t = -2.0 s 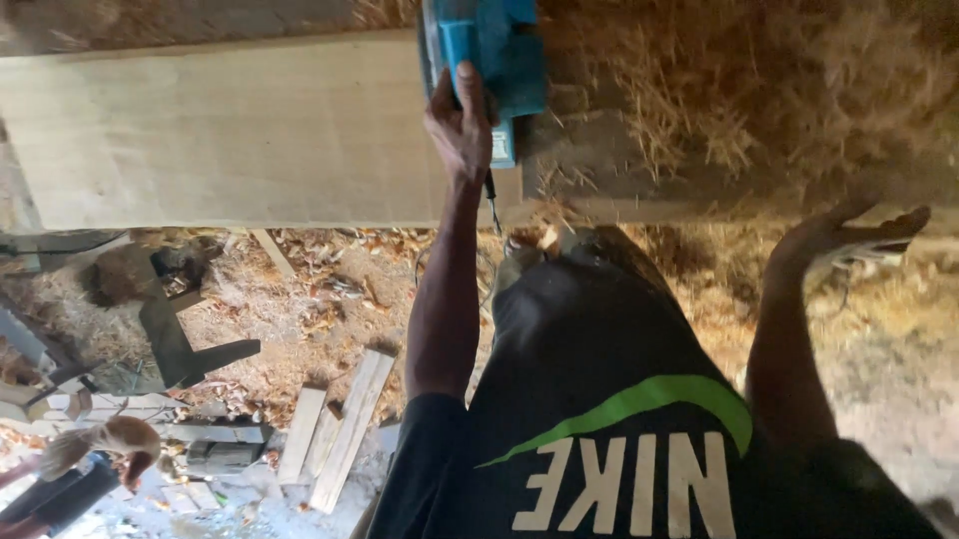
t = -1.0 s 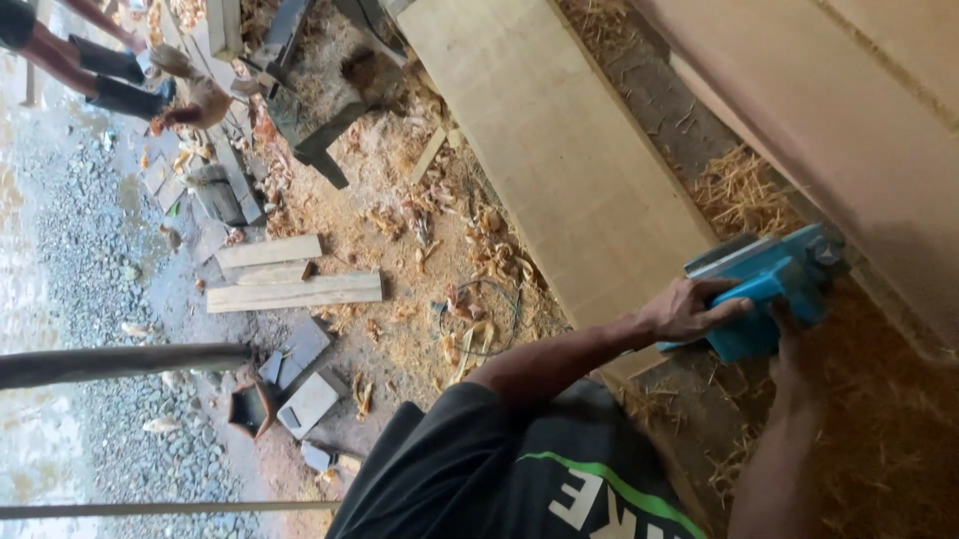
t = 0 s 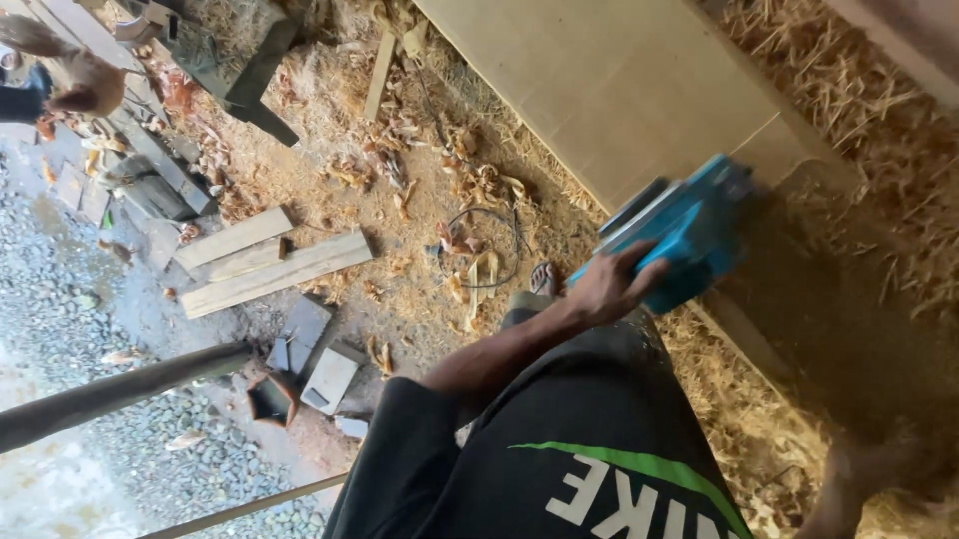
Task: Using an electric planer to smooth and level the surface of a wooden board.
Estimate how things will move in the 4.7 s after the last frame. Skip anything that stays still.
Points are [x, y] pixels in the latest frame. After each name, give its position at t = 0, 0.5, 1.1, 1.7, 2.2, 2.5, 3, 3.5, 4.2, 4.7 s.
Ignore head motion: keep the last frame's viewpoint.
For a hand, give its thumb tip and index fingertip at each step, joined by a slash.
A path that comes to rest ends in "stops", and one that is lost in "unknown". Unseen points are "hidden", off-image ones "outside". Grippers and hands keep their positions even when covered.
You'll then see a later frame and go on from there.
blue electric planer: [677, 237] [730, 202] [856, 149] [817, 145] [838, 139] [803, 168] [675, 275] [772, 205] [860, 132] [838, 169]
left hand: [664, 263]/[667, 243] [694, 226]/[694, 226] [830, 147]/[790, 174] [802, 155]/[777, 187] [810, 153]/[792, 154] [776, 179]/[767, 167] [635, 311]/[627, 321] [728, 217]/[709, 247] [847, 135]/[799, 168] [826, 159]/[794, 183]
right hand: [855, 396]/[923, 395] [819, 413]/[856, 435] [879, 361]/[938, 369] [838, 144]/[858, 139] [879, 165]/[885, 148] [886, 319]/[910, 309] [780, 432]/[770, 440] [715, 378]/[718, 378] [827, 156]/[867, 111] [866, 258]/[877, 266]

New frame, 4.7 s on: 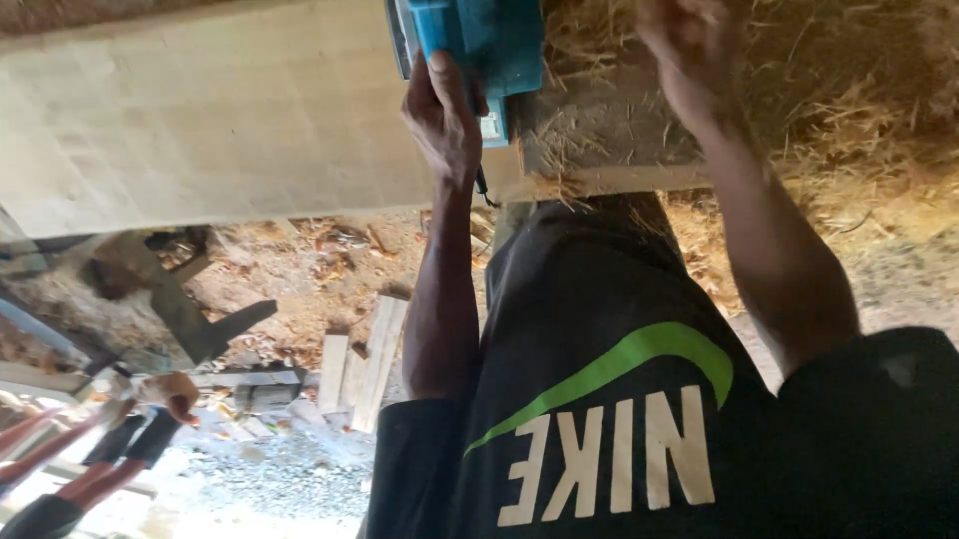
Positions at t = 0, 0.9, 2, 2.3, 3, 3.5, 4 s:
blue electric planer: [472, 33] [487, 96] [483, 124] [481, 42] [486, 179] [475, 35] [491, 216]
left hand: [437, 63]/[468, 71] [465, 160]/[495, 174] [469, 192]/[493, 202] [440, 57]/[477, 84] [480, 267]/[502, 259] [436, 55]/[472, 74] [484, 296]/[505, 299]
right hand: [639, 1]/[653, 2] [708, 145]/[735, 145] [717, 157]/[727, 149] [734, 170]/[723, 159] [718, 136]/[740, 130] [696, 159]/[730, 155] [679, 159]/[700, 130]

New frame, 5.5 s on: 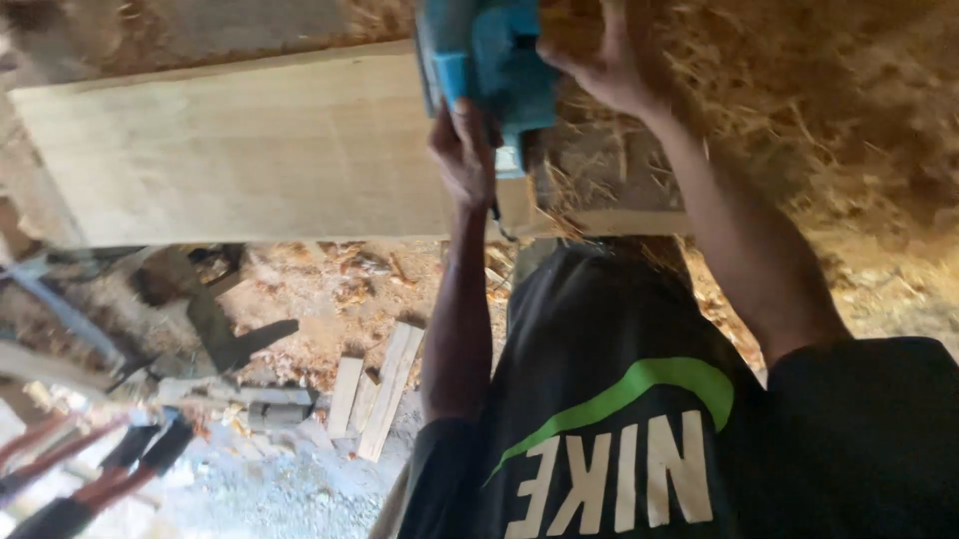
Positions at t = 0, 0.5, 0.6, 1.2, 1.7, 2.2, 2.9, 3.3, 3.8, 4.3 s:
blue electric planer: [484, 63] [491, 42] [482, 40] [485, 152] [499, 240] [501, 135] [503, 208] [504, 223] [501, 124] [506, 26]
left hand: [463, 104]/[485, 125] [485, 102]/[487, 77] [483, 102]/[488, 76] [473, 185]/[485, 150] [489, 313]/[497, 279] [473, 192]/[493, 192] [490, 276]/[506, 272] [493, 296]/[511, 289] [474, 174]/[492, 171] [468, 60]/[494, 80]

